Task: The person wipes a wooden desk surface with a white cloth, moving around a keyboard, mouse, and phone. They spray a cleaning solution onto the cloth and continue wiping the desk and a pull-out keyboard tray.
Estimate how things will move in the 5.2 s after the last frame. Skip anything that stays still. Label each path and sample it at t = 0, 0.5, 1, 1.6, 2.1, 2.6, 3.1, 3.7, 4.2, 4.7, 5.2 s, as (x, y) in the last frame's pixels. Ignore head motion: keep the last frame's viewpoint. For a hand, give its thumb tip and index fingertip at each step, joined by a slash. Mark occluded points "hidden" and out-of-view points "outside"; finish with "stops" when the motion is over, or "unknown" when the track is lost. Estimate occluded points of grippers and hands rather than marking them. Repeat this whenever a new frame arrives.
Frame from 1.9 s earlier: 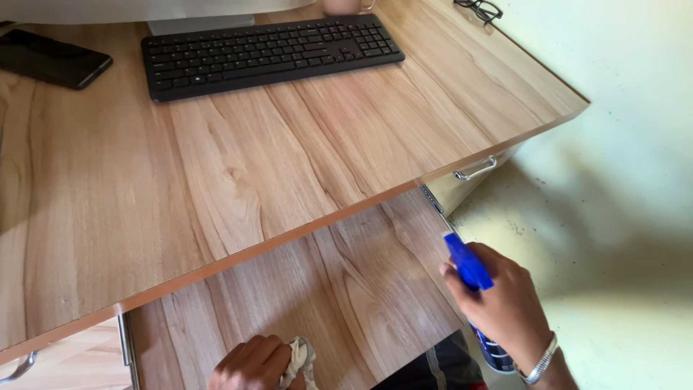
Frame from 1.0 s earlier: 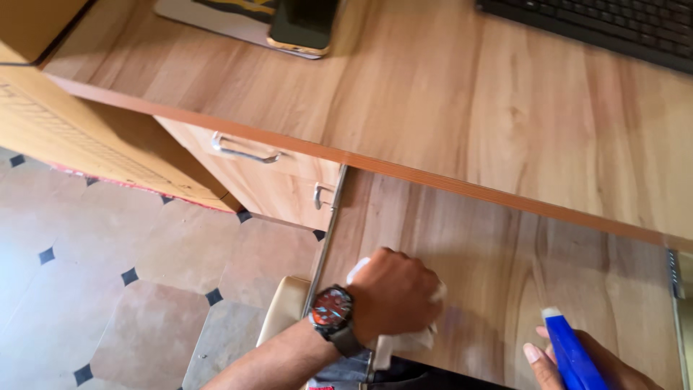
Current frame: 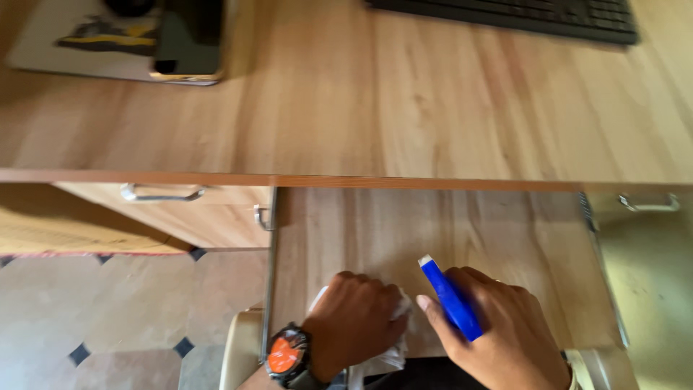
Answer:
white spray bottle with blue trigger: (455, 307) (610, 336) (425, 58) (434, 20) (401, 30) stops
white cloth: (381, 336) (398, 328) (408, 277) (403, 245) (368, 232) (387, 245) (420, 258) (455, 242) (411, 266) (419, 263) (447, 271)
left hand: (403, 314)/(383, 313) (415, 313)/(390, 312) (403, 271)/(387, 259) (386, 255)/(392, 229) (376, 277)/(400, 245) (364, 265)/(382, 246) (383, 287)/(400, 273) (374, 274)/(392, 247) (375, 274)/(394, 241) (383, 281)/(418, 241) (471, 327)/(453, 259)
right hand: (426, 299)/(443, 293) (570, 300)/(588, 283) outside (424, 31)/outside (401, 269)/(415, 226) (421, 262)/(420, 233) (427, 273)/(442, 230) (445, 279)/(419, 254) (390, 300)/(387, 260) (402, 296)/(399, 259) (470, 314)/(448, 307)

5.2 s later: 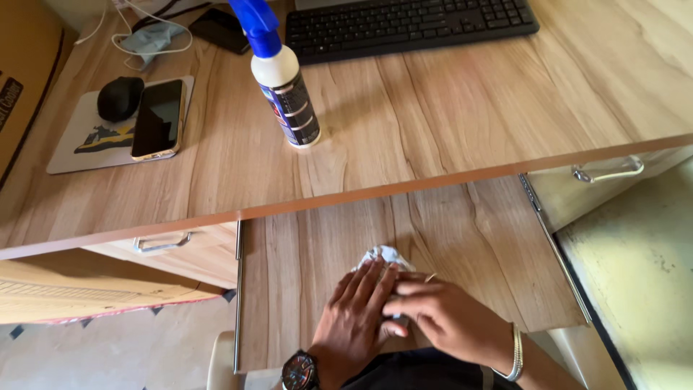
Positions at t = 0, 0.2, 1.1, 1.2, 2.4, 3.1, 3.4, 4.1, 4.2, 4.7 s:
white cloth: (383, 273) (396, 265) (310, 235) (284, 238) (289, 239) (456, 202) (507, 197) (415, 231) (363, 236) (263, 313)
left hand: (411, 323)/(389, 261) (415, 296)/(400, 258) (330, 254)/(322, 225) (300, 246)/(287, 217) (308, 234)/(283, 207) (481, 206)/(472, 176) (530, 213)/(525, 177) (437, 252)/(429, 215) (387, 254)/(374, 219) (291, 327)/(269, 294)
right hand: (411, 311)/(389, 308) (442, 287)/(428, 281) (448, 293)/(453, 243) (451, 293)/(452, 245) (449, 295)/(448, 245) (442, 317)/(468, 268) (449, 312)/(472, 270) (444, 331)/(469, 291) (444, 331)/(471, 291) (444, 336)/(464, 285)

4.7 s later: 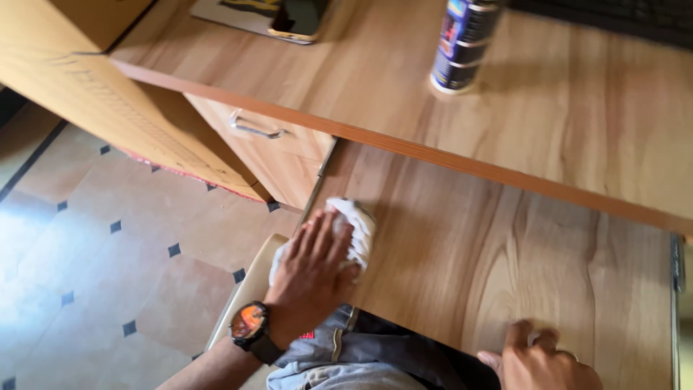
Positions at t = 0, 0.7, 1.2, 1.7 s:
white cloth: (334, 238) (367, 214) (368, 173) (329, 262)
left hand: (353, 265)/(345, 223) (379, 236)/(381, 198) (392, 181)/(388, 150) (343, 292)/(347, 250)
right hand: (484, 354)/(531, 319) (461, 367)/(436, 289) (461, 359)/(448, 289) (463, 365)/(445, 287)

